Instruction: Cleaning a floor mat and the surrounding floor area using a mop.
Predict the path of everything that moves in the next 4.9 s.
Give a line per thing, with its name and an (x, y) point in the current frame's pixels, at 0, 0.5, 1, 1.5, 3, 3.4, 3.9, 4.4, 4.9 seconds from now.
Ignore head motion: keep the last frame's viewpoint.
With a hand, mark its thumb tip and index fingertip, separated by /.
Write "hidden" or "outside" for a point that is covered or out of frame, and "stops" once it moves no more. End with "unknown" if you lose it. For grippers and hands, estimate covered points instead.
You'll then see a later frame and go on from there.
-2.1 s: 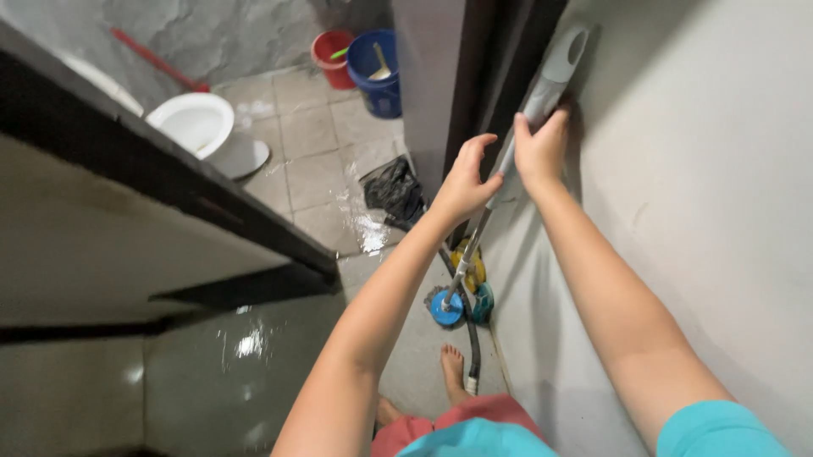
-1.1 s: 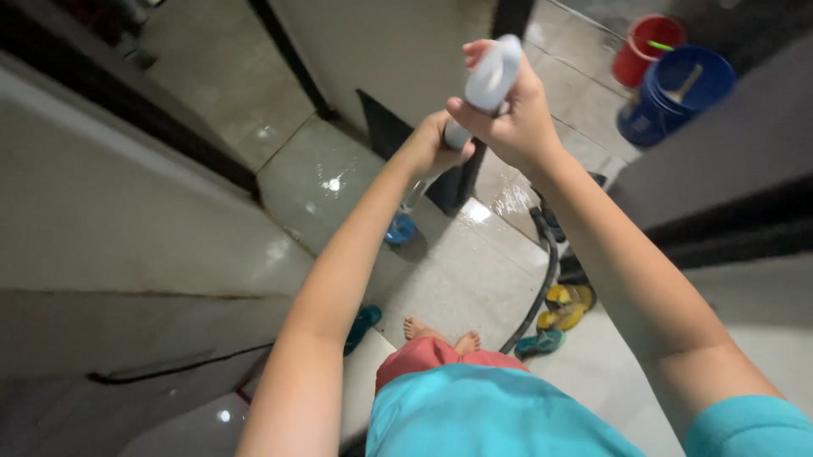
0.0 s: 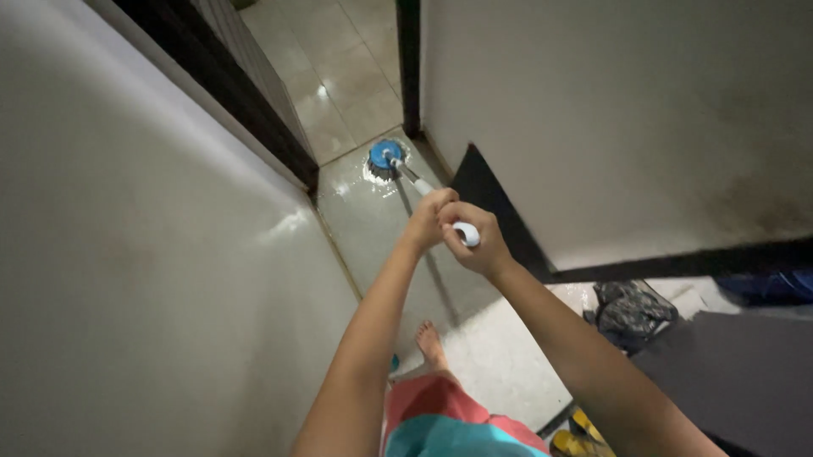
spin mop with blue head and white-grey handle: (420, 185) (400, 163) (475, 245) (553, 323) (448, 176) (497, 290) (499, 394) (410, 293) (349, 223)
left hand: (460, 218)/(455, 205) (430, 193)/(433, 184) (509, 272)/(512, 257) (614, 337)/(607, 319) (502, 182)/(501, 165) (554, 287)/(546, 276) (557, 391)/(546, 375) (447, 309)/(442, 305) (369, 226)/(376, 228)
right hand: (446, 227)/(444, 225) (417, 209)/(413, 205) (518, 299)/(515, 288) (644, 390)/(636, 380) (499, 178)/(498, 179) (573, 318)/(577, 314) outside/(590, 455) (451, 355)/(456, 355) (358, 279)/(361, 275)

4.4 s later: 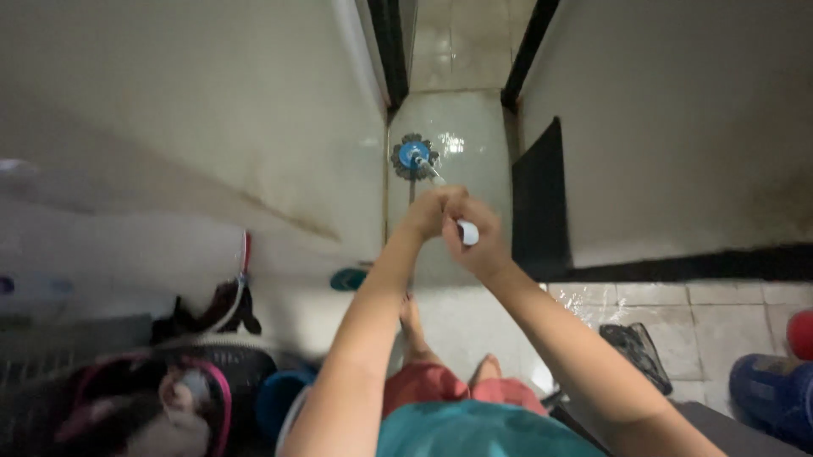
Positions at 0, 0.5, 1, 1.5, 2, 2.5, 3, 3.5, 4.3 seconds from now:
spin mop with blue head and white-grey handle: (438, 182) (413, 108) (460, 173) (511, 241) (497, 148) (488, 61) (509, 123) (558, 248) (559, 159)
left hand: (461, 215)/(458, 210) (432, 128)/(436, 135) (491, 212)/(490, 200) (551, 271)/(558, 247) (514, 193)/(514, 179) (503, 109)/(501, 98) (536, 159)/(533, 152) (597, 281)/(589, 273) (572, 209)/(573, 193)
right hand: (447, 217)/(452, 218) (403, 140)/(408, 136) (473, 209)/(472, 201) (546, 294)/(549, 292) (516, 196)/(510, 189) (501, 95)/(495, 91) (535, 165)/(526, 160) (615, 304)/(607, 303) (585, 211)/(582, 209)

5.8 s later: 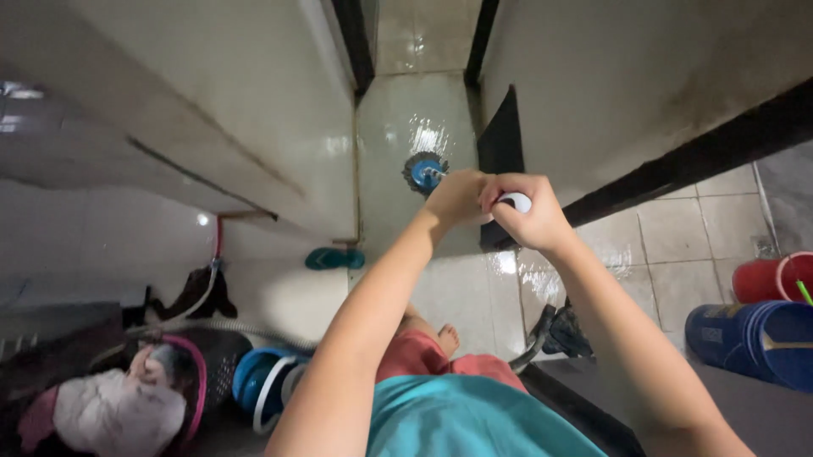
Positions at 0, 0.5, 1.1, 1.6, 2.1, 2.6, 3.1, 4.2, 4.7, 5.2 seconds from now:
spin mop with blue head and white-grey handle: (442, 179) (401, 208) (349, 215) (365, 237) (359, 164) (381, 176) (432, 189) (425, 6) (455, 66) (517, 166)
left hand: (493, 208)/(493, 197) (436, 244)/(431, 236) (400, 242)/(396, 232) (402, 261)/(400, 253) (354, 181)/(368, 175) (394, 195)/(388, 167) (459, 228)/(463, 215) (440, 50)/(446, 38) (475, 112)/(479, 94) (536, 211)/(542, 197)
right hand: (499, 207)/(492, 207) (426, 269)/(419, 267) (372, 252)/(368, 249) (387, 297)/(380, 292) (353, 211)/(352, 203) (374, 209)/(376, 204) (448, 236)/(444, 226) (429, 36)/(426, 31) (467, 106)/(464, 101) (539, 216)/(534, 205)

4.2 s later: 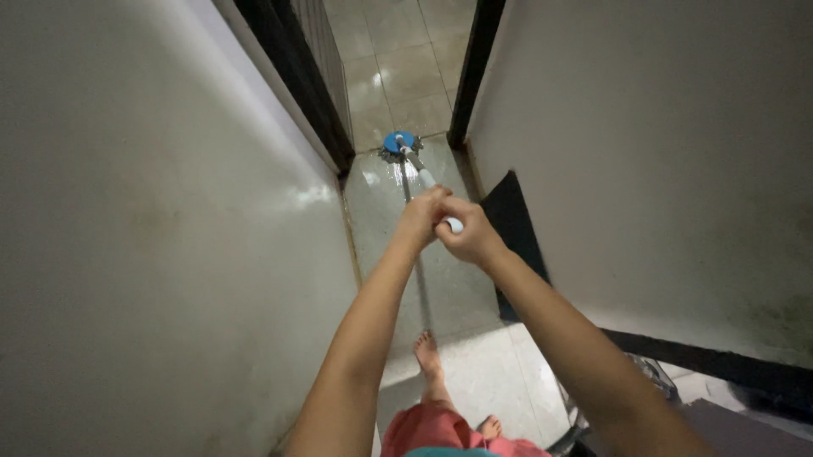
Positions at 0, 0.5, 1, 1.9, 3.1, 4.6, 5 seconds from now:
spin mop with blue head and white-grey handle: (426, 178) (480, 263) (584, 392) (488, 210) (467, 74) outside outside
left hand: (447, 211)/(450, 194) (508, 298)/(509, 276) (605, 413)/(609, 396) (510, 242)/(509, 229) (495, 51)/(483, 44) outside outside
right hand: (441, 227)/(436, 220) (509, 324)/(504, 316) outside (516, 268)/(511, 256) outside/(481, 6) outside outside

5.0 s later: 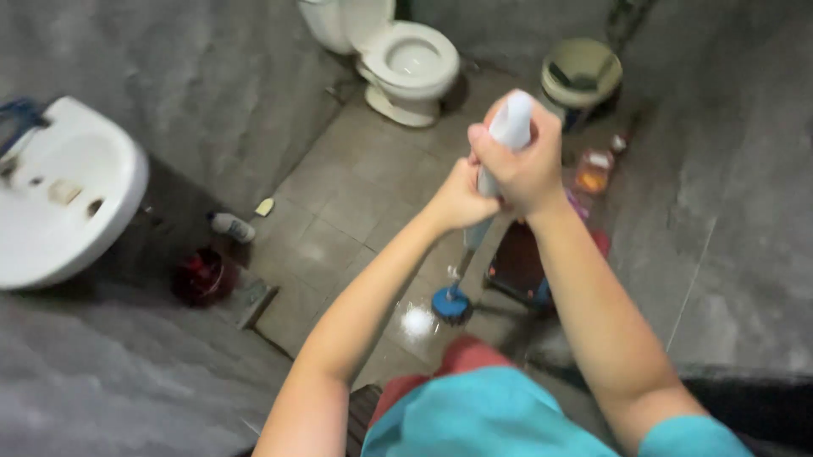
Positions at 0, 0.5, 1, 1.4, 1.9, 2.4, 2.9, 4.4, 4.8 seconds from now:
spin mop with blue head and white-grey handle: (474, 236) (470, 147) (476, 175) (441, 258) (437, 388) outside outside outside outside
left hand: (510, 200)/(517, 169) (514, 137)/(529, 113) (527, 199)/(564, 183) (479, 318)/(510, 324) outside outside outside outside outside
right hand: (475, 136)/(489, 138) (492, 42)/(502, 50) (550, 93)/(548, 103) (529, 244)/(519, 253) outside outside outside outside outside

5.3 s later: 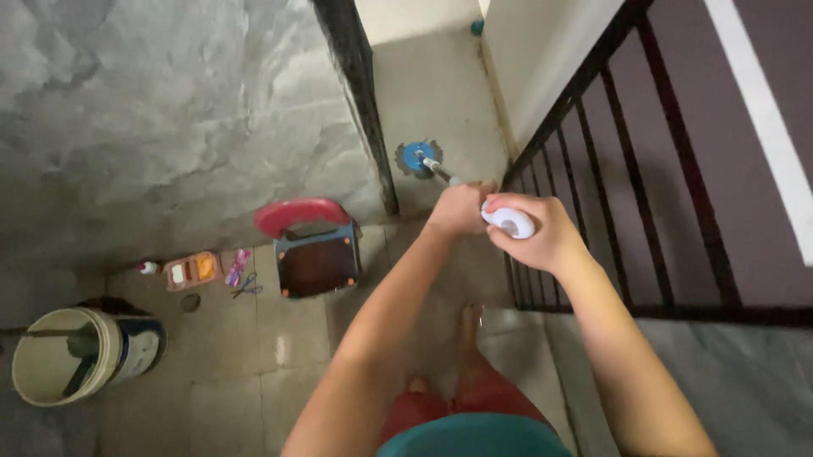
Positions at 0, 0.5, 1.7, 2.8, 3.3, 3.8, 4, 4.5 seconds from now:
spin mop with blue head and white-grey handle: (452, 182) (420, 183) outside outside outside outside outside outside
left hand: (496, 219)/(491, 196) (441, 223)/(446, 203) (440, 25)/(440, 26) outside outside outside outside outside
right hand: (493, 231)/(492, 209) (427, 251)/(430, 231) (432, 29)/(431, 15) outside outside outside outside outside

